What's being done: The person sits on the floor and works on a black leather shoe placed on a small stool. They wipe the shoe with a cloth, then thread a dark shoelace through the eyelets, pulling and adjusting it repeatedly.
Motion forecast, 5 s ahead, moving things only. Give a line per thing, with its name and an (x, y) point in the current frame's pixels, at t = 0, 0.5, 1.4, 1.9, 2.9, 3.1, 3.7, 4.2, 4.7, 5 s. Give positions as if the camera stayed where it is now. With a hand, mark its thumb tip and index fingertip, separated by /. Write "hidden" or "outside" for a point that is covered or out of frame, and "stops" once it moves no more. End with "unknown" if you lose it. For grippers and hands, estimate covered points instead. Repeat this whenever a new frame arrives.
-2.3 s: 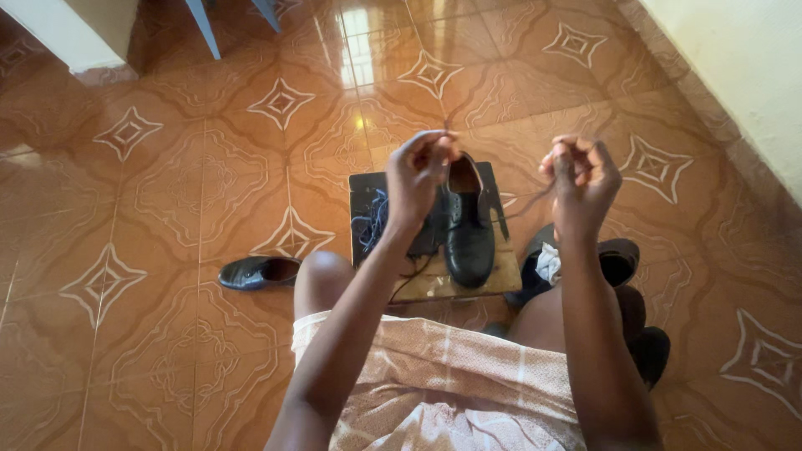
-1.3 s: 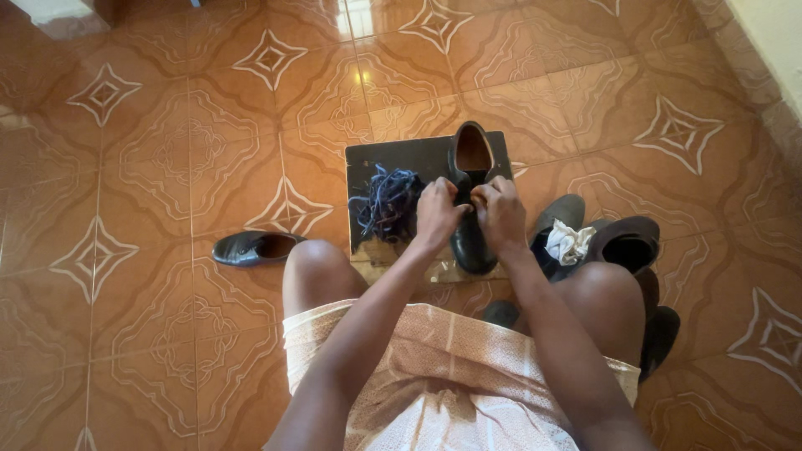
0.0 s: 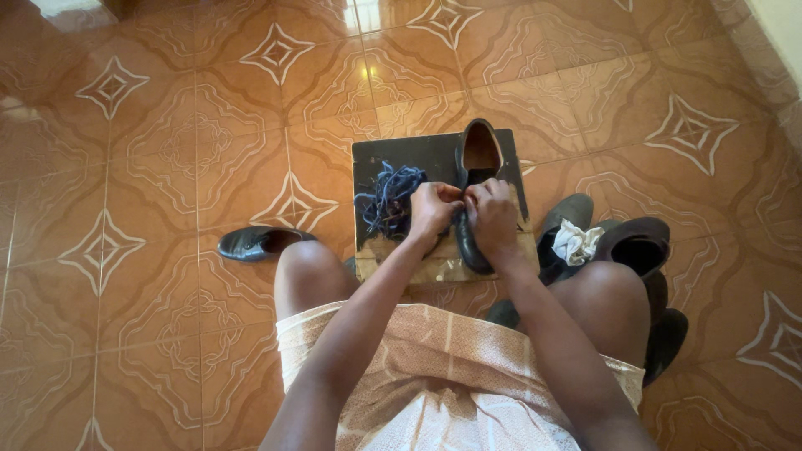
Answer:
dark shoelace: (466, 198) (466, 196) (436, 181) (462, 195) (502, 203) (489, 204) (485, 191) (460, 179) (479, 194) (490, 198)
left hand: (461, 204)/(458, 194) (457, 192)/(454, 191) (348, 121)/(357, 120) (337, 122)/(341, 124) (370, 134)/(351, 129) (456, 156)/(459, 149) (485, 175)/(486, 165) (442, 140)/(449, 134) (476, 192)/(476, 190) (480, 195)/(477, 189)
right hand: (467, 196)/(468, 194) (477, 192)/(477, 185) (451, 219)/(446, 209) (505, 179)/(499, 171) (625, 150)/(623, 150) (532, 166)/(528, 161) (490, 184)/(487, 177) (499, 221)/(483, 222) (483, 199)/(497, 190) (500, 196)/(502, 188)

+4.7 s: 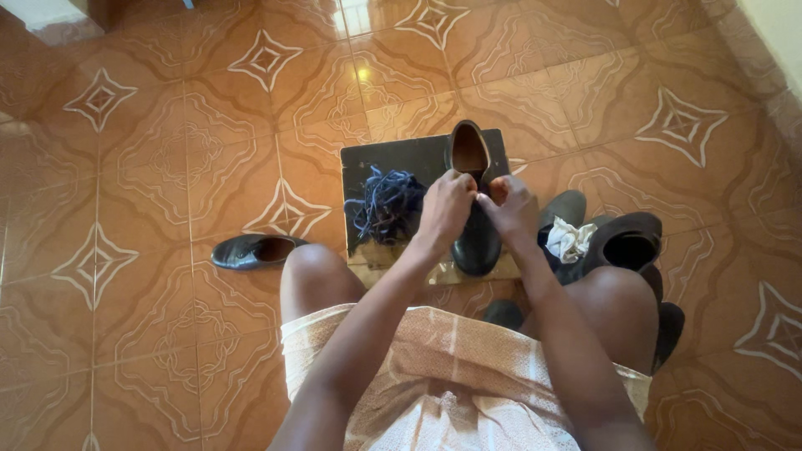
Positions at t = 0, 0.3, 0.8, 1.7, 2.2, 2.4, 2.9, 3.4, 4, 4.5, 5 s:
dark shoelace: (475, 193) (486, 197) (488, 198) (490, 197) (491, 198) (491, 197) (511, 188) (520, 188) (516, 193) (505, 191) (507, 170)
left hand: (472, 191)/(471, 188) (476, 194)/(473, 188) (485, 194)/(478, 190) (485, 194)/(480, 190) (483, 196)/(481, 191) (485, 194)/(484, 190) (451, 187)/(445, 169) (443, 189)/(440, 190) (441, 152)/(432, 168) (440, 116)/(451, 119) (494, 143)/(494, 119)
right hand: (479, 197)/(493, 188) (496, 194)/(497, 186) (496, 195)/(495, 188) (497, 196)/(496, 188) (496, 201)/(493, 192) (497, 197)/(494, 192) (602, 168)/(593, 169) (673, 157)/(665, 158) (651, 146)/(666, 132) (575, 131)/(572, 121) (537, 134)/(541, 123)

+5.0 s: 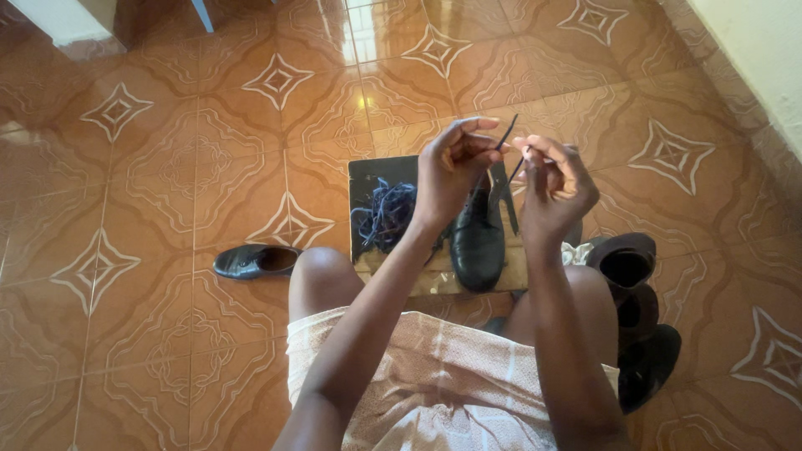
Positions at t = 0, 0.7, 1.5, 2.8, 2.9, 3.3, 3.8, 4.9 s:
dark shoelace: (504, 179) (492, 201) (486, 209) (481, 208) (477, 205) (467, 204) stops
left hand: (493, 155)/(493, 133) (441, 161)/(431, 160) (446, 204)/(448, 184) (429, 196)/(417, 186) (441, 201)/(450, 182) (451, 198)/(460, 193) (452, 204)/(457, 193) (451, 205)/(456, 192)
right hand: (532, 147)/(535, 137) (517, 160)/(517, 157) (507, 189)/(508, 183) (504, 189)/(507, 186) (489, 199)/(491, 195) (475, 209)/(474, 201) (468, 209)/(469, 202) (468, 209)/(467, 201)

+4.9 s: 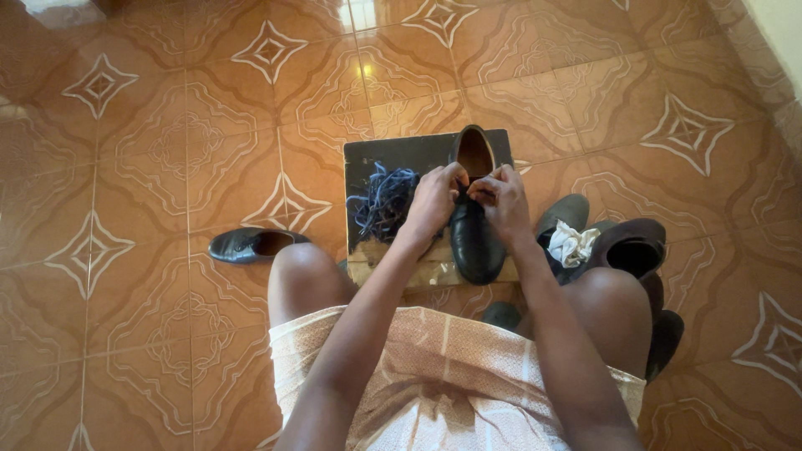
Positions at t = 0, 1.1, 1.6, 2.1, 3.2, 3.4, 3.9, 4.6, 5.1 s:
dark shoelace: (466, 190) (459, 190) (461, 188) (448, 170) (507, 184) (512, 185) (486, 178) (484, 181) (479, 187)
left hand: (456, 192)/(461, 179) (454, 188)/(450, 175) (456, 195)/(452, 174) (413, 142)/(423, 125) (376, 129)/(388, 107) (364, 123)/(373, 111) (487, 174)/(495, 143) (488, 185)/(491, 160) (476, 178)/(474, 172)
right hand: (474, 196)/(473, 188) (468, 194)/(464, 188) (465, 188)/(474, 174) (444, 224)/(443, 205) (596, 149)/(587, 147) (613, 147)/(604, 146) (498, 167)/(498, 159) (488, 176)/(490, 169) (501, 166)/(500, 160)

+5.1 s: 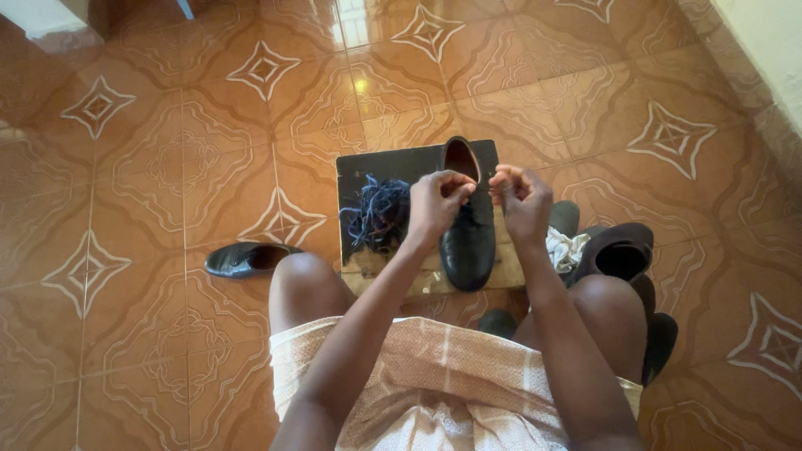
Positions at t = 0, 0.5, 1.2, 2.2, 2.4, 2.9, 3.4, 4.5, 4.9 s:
dark shoelace: (474, 197) (474, 204) (480, 202) (483, 201) (482, 203) (513, 193) (504, 198) (472, 196) (463, 197)
left hand: (470, 187)/(468, 182) (469, 205)/(467, 201) (471, 197)/(470, 200) (477, 200)/(475, 197) (478, 201)/(475, 195) (447, 200)/(444, 182) (434, 189)/(437, 186) (441, 199)/(446, 176) (442, 202)/(455, 188)
right hand: (495, 176)/(494, 170) (482, 201)/(484, 192) (486, 200)/(481, 192) (487, 200)/(481, 195) (488, 203)/(485, 199) (605, 175)/(597, 170) (598, 161)/(607, 159) (484, 187)/(485, 178) (469, 200)/(469, 194)

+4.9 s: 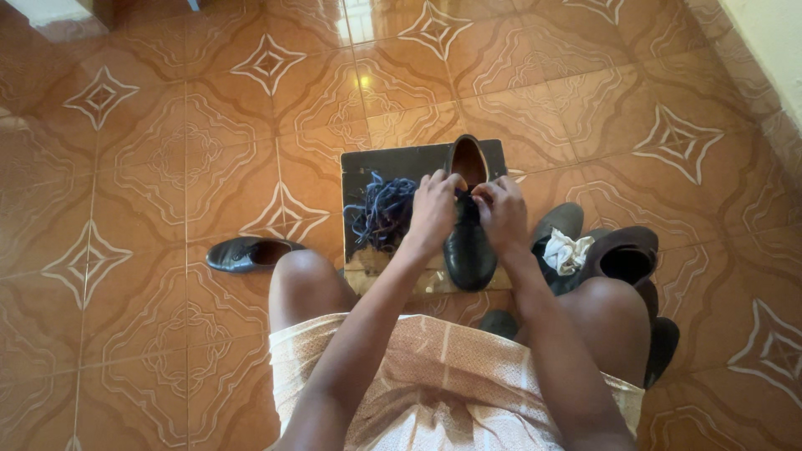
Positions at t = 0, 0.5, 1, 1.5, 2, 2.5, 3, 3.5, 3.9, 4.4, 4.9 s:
dark shoelace: (470, 195) (464, 193) (461, 194) (456, 185) (448, 174) (470, 193) (481, 194) (487, 189) (477, 194) stops
left hand: (449, 199)/(462, 186) (450, 199)/(460, 189) (455, 198)/(453, 185) (433, 156)/(438, 150) (429, 140)/(436, 128) (387, 141)/(392, 127) (452, 162)/(458, 135) (484, 183)/(486, 171) (475, 180)/(475, 176) (471, 190)/(468, 187) (474, 191)/(470, 189)
right hand: (476, 198)/(476, 193) (470, 196)/(472, 188) (469, 198)/(468, 190) (519, 178)/(517, 168) (445, 220)/(442, 208) (538, 163)/(535, 156) (511, 170)/(513, 158) (501, 175)/(504, 168) (498, 180)/(504, 169) (477, 197)/(486, 191) (481, 201)/(481, 193)

